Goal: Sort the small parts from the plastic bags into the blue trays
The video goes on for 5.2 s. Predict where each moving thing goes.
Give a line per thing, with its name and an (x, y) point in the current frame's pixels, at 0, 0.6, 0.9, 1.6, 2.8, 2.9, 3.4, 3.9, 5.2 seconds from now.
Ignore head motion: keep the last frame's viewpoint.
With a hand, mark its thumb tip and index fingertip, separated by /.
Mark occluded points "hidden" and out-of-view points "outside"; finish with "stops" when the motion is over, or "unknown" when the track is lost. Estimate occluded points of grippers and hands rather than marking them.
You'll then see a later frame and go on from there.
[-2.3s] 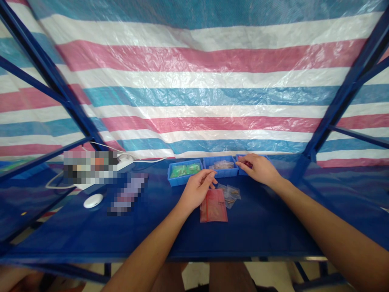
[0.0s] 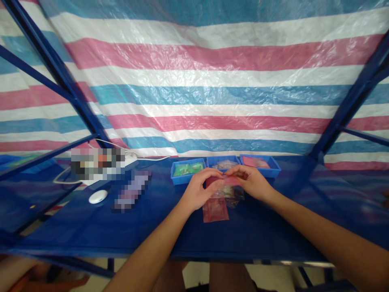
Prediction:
red plastic bag: (223, 186) (221, 184) (223, 184) (222, 177) (225, 174) (227, 170) (218, 174) (226, 176) (224, 179)
left hand: (221, 181)/(225, 180) (220, 177)/(216, 169) (221, 178)/(217, 169) (218, 174)/(213, 164) (213, 171)/(214, 165) (216, 173)/(217, 167) (216, 173)/(218, 175) (218, 175)/(215, 165) (218, 173)/(216, 162)
right hand: (230, 180)/(228, 176) (236, 167)/(229, 167) (229, 177)/(229, 177) (227, 180)/(227, 178) (230, 173)/(231, 173) (232, 170)/(235, 172) (232, 172)/(228, 169) (232, 172)/(235, 171) (230, 178)/(224, 174)

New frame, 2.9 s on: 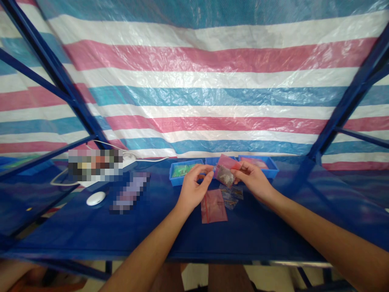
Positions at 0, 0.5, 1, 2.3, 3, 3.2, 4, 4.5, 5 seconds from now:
red plastic bag: (226, 171) (217, 175) (225, 177) (223, 180) (251, 161) (251, 161) (248, 163) (251, 163) (254, 163)
left hand: (215, 174)/(216, 168) (215, 174)/(217, 176) (216, 176)/(214, 166) (217, 174)/(214, 163) (213, 171)/(213, 164) (213, 172)/(213, 165) (216, 176)/(218, 171) (217, 176)/(219, 173) (220, 181)/(224, 178)
right hand: (230, 171)/(234, 173) (231, 173)/(226, 170) (230, 173)/(234, 172) (229, 179)/(223, 175) (257, 157)/(256, 157) (257, 155)/(257, 156) (247, 162)/(245, 166) (239, 169)/(236, 167) (230, 197)/(225, 191)

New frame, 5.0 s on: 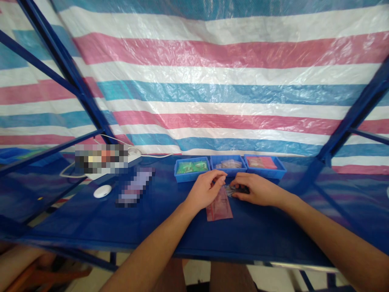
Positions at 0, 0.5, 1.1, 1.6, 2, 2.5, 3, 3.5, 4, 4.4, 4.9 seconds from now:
small clear parts bag: (229, 191) (229, 187) (227, 185) (229, 186) (227, 186) (228, 186) (229, 186) (229, 186) (236, 186) (233, 186) (232, 186)
left hand: (226, 178)/(229, 176) (226, 179)/(230, 176) (228, 180)/(228, 175) (226, 185)/(229, 172) (223, 186)/(225, 169) (227, 184)/(224, 166) (231, 188)/(228, 172) (227, 183)/(226, 172) (231, 186)/(234, 173) (230, 184)/(232, 180) (230, 183)/(231, 181)
right hand: (235, 195)/(230, 189) (238, 184)/(233, 184) (228, 184)/(230, 182) (230, 180)/(229, 176) (227, 184)/(226, 177) (229, 184)/(227, 177) (231, 187)/(229, 177) (227, 184)/(229, 176) (232, 171)/(234, 165) (230, 174)/(230, 171) (233, 172)/(230, 178)

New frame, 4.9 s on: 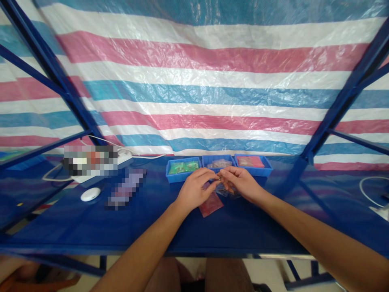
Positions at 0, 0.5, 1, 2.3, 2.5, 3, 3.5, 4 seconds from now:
small clear parts bag: (221, 185) (218, 183) (210, 175) hidden hidden hidden hidden hidden
small clear parts bag: hidden hidden hidden (221, 189) (221, 184) (217, 177) stops
left hand: (219, 183)/(220, 180) (216, 178)/(214, 165) (211, 171)/(206, 163) (211, 176)/(211, 166) (217, 183)/(217, 168) stops
right hand: (221, 171)/(219, 177) (218, 177)/(219, 176) (218, 177)/(214, 176) (225, 192)/(218, 193) (222, 183)/(219, 180) (220, 178)/(221, 172) (219, 182)/(221, 176) (217, 184)/(218, 175)

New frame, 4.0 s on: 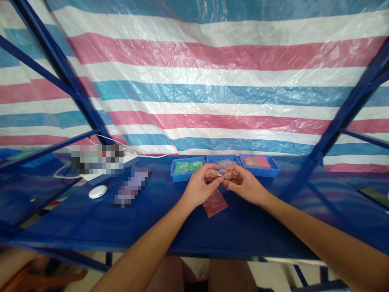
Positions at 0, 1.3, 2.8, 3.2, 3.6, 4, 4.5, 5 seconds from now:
left hand: (224, 180)/(221, 169) (223, 181)/(222, 166) (223, 177)/(223, 172) (223, 178)/(221, 164) (227, 183)/(228, 175) (222, 177)/(221, 168) (222, 177)/(223, 172) (220, 175)/(218, 171)
right hand: (223, 184)/(224, 175) (226, 178)/(227, 170) (229, 170)/(228, 173) (229, 171)/(234, 177) (226, 174)/(226, 179) (227, 173)/(227, 171) (231, 168)/(232, 171) (227, 173)/(225, 175)

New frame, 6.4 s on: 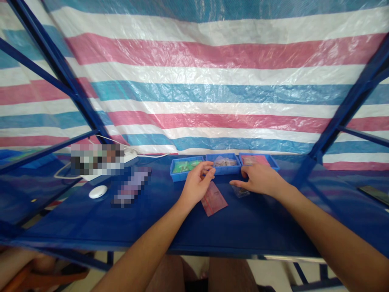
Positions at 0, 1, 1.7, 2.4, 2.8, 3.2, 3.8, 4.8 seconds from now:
small clear parts bag: (241, 191) (227, 181) (223, 181) (222, 179) (222, 182) (222, 182) (222, 179) (223, 174)
left hand: (215, 170)/(214, 164) (218, 174)/(217, 168) (220, 183)/(221, 175) (222, 183)/(219, 172) (223, 189)/(222, 177) (223, 189)/(222, 178) (221, 185)/(220, 176) (221, 180)/(225, 175)
right hand: (232, 183)/(245, 180) (227, 183)/(227, 177) (222, 182)/(222, 172) (223, 184)/(221, 174) (224, 188)/(222, 177) (222, 188)/(222, 177) (222, 185)/(221, 175) (223, 175)/(227, 168)

